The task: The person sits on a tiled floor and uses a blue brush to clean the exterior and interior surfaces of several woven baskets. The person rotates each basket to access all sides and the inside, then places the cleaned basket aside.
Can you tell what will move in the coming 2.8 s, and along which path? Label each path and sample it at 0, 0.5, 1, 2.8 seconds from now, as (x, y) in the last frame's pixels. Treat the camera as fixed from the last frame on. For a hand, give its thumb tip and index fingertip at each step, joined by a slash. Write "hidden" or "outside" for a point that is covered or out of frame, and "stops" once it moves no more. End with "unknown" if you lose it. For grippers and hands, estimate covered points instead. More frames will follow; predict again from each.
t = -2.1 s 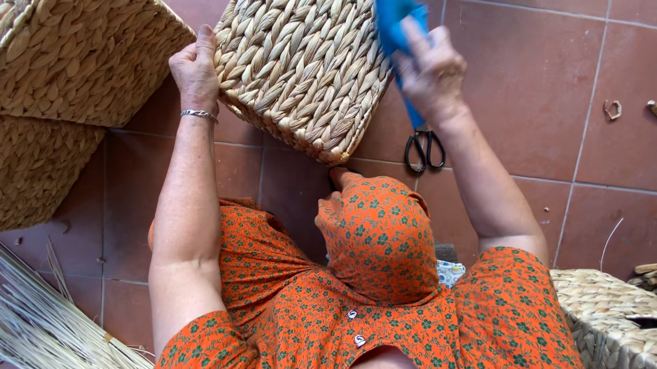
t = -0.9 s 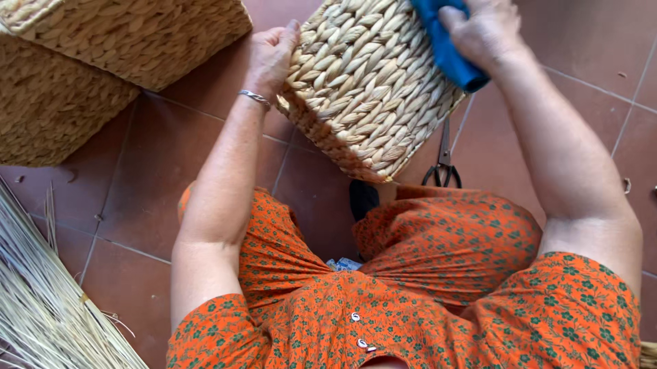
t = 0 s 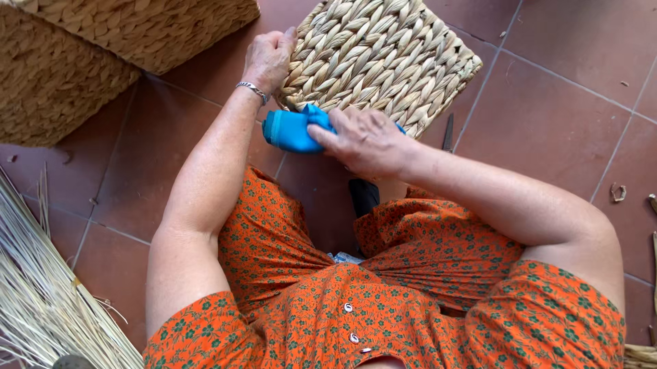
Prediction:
small woven basket: (375, 64) (374, 69) (366, 75) (373, 83)
blue cloth-wrapped brush: (308, 131) (345, 86) (460, 41) (384, 28)
left hand: (293, 25)/(288, 49) (295, 27)/(290, 48) (297, 27)/(294, 36) outside/(311, 26)
right hand: (338, 140)/(321, 118) (367, 111)/(364, 96) (448, 65)/(460, 42) (408, 45)/(419, 41)

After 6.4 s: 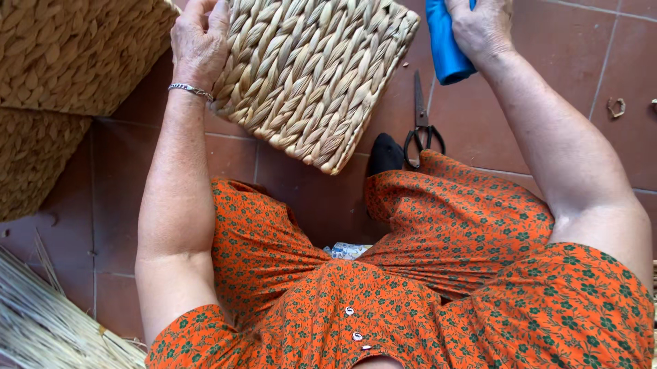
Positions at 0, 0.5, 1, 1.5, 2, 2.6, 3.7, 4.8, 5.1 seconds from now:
small woven basket: (313, 74) (292, 50) (290, 66) (313, 60) (315, 62) (314, 63) (319, 65) (310, 68) (320, 67)
blue cloth-wrapped brush: (449, 36) (432, 38) (374, 46) (249, 129) (302, 31) (368, 9) (289, 109) (325, 50) (288, 64)
left hand: (221, 6)/(219, 7) outside/(179, 24) (182, 8)/(194, 32) (203, 10)/(216, 36) (199, 6)/(213, 43) (197, 6)/(209, 50) (216, 21)/(226, 45) (202, 7)/(208, 19) (223, 24)/(227, 29)
right hand: outside (440, 14)/(429, 14) (388, 49)/(385, 26) (296, 136)/(267, 119) (309, 68)/(305, 33) outside (330, 107)/(301, 94) (339, 81)/(335, 41) (325, 71)/(303, 45)

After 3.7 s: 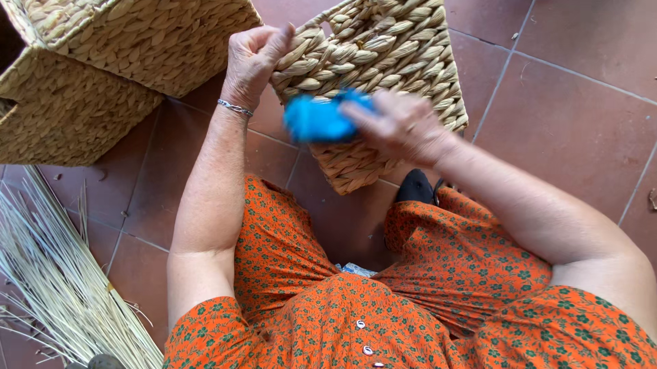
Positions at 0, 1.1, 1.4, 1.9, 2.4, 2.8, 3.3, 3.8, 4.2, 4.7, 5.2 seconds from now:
small woven basket: (370, 82) (359, 83) (370, 84) (380, 79) (342, 81) (353, 73) (320, 68) (312, 90) (311, 93) (328, 108) (358, 79)
blue cloth-wrapped brush: (334, 119) (379, 69) (342, 78) (298, 70) (447, 73) (328, 117) (301, 132) (423, 59) (425, 71) stops
left hand: (283, 29)/(285, 51) (272, 14)/(274, 25) (289, 33)/(290, 37) (280, 25)/(282, 45) (253, 15)/(254, 30) (263, 17)/(261, 26) (233, 41)/(234, 46) (259, 43)/(244, 41) (278, 18)/(273, 24) (296, 22)/(296, 33) (301, 21)/(298, 36)
right hand: (373, 123)/(349, 107) (387, 100)/(391, 62) (375, 89)/(360, 62) (324, 117)/(312, 70) (434, 59)/(445, 25) (370, 131)/(348, 108) (330, 145)/(323, 131) (422, 72)/(438, 54) (429, 71)/(431, 65) (428, 77)/(428, 58) (430, 69)/(430, 56)

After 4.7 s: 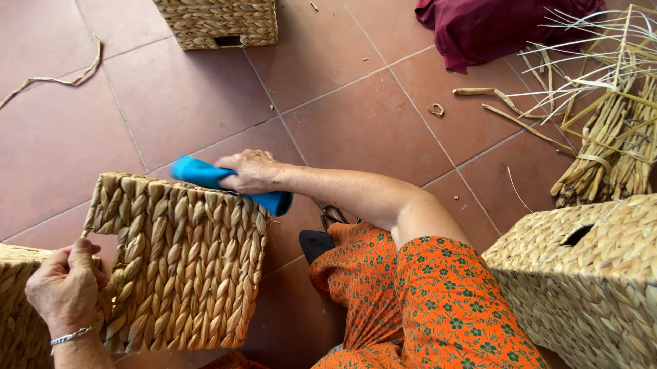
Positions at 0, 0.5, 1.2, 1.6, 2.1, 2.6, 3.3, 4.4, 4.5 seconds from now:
small woven basket: (177, 264) (170, 233) (161, 242) (159, 205) (169, 216) (174, 214) (168, 217) (168, 221) (162, 213)
blue cloth-wrapped brush: (221, 180) (218, 179) (187, 212) (179, 172) (176, 157) (143, 266) (172, 258) (170, 227) (181, 308)
left hand: (84, 242)/(95, 246) (76, 247)/(89, 254) (58, 243)/(82, 253) (53, 250)/(79, 260) (68, 245)/(83, 260) (72, 245)/(86, 269) (62, 242)/(70, 258) (29, 263)/(53, 251) (32, 261)/(59, 248)
right hand: (220, 185)/(213, 172) (216, 181)/(214, 170) (199, 219)/(190, 204) (194, 188)/(173, 162) (200, 153)/(180, 143) (183, 250)/(152, 260) (214, 240)/(184, 241) (206, 236)/(181, 227) (223, 287)/(188, 303)

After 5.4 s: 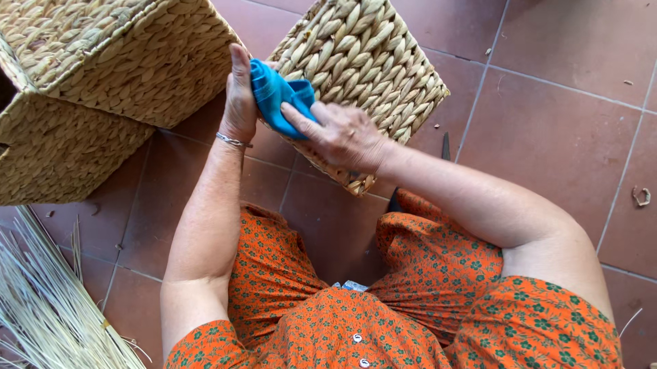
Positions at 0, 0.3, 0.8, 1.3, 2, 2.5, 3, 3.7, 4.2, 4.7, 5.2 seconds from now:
small woven basket: (357, 87) (345, 92) (355, 89) (338, 86) (333, 77) (328, 90) (340, 79) (340, 70) (335, 59) (338, 59) (354, 79)
blue cloth-wrapped brush: (285, 103) (407, 47) (324, 125) (315, 173) (478, 72) (408, 85) (299, 139) (324, 125) (420, 59) (401, 8) (485, 81)
left hand: (231, 47)/(270, 74) (234, 53)/(288, 67) (291, 69)/(285, 89) (265, 49)/(265, 68) (318, 76)/(313, 82) (309, 83)/(301, 77) (271, 67)/(261, 64) (288, 94)/(262, 56) (291, 101)/(257, 46) (293, 92)/(254, 38) (280, 64)/(267, 34)
right hand: (314, 135)/(289, 106) (398, 29)/outside (362, 136)/(340, 117) (352, 181)/(324, 168) (487, 41)/(491, 27) (407, 99)/(413, 70) (330, 155)/(312, 139) (350, 154)/(340, 130) (422, 78)/(425, 47) (409, 24)/(407, 1) (476, 91)/(479, 63)

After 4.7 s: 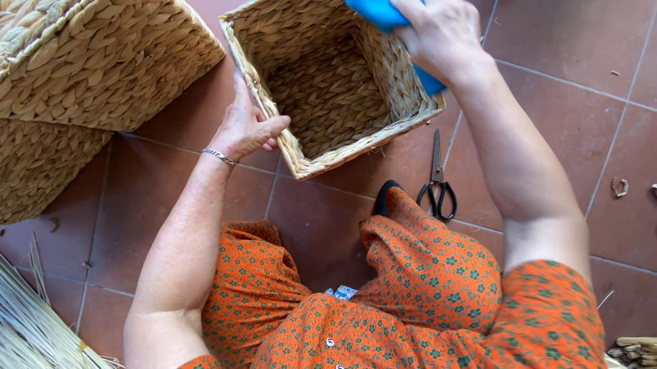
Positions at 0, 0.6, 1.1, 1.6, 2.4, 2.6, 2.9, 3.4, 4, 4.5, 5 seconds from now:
small woven basket: (331, 80) (348, 98) (350, 95) (352, 96) (377, 96) (372, 97) (379, 86) (375, 87) (368, 96) (371, 106) (361, 98)
blue cloth-wrapped brush: (398, 26) (493, 110) (394, 181) (350, 135) (281, 61) (358, 19) (262, 121) (396, 16) (471, 61) (399, 145) (328, 168)
left hand: (282, 119)/(235, 60) (266, 87)/(250, 53) (261, 105)/(270, 73) (275, 125)/(270, 80) (298, 148)/(294, 138) (295, 149)/(294, 135) (293, 154)/(297, 131) (300, 147)/(283, 87) (298, 145)/(289, 90) (286, 122)/(288, 107) (279, 110)/(273, 121)
right hand: (408, 42)/(406, 18) (482, 120)/(486, 91) (419, 203)/(409, 180) unknown

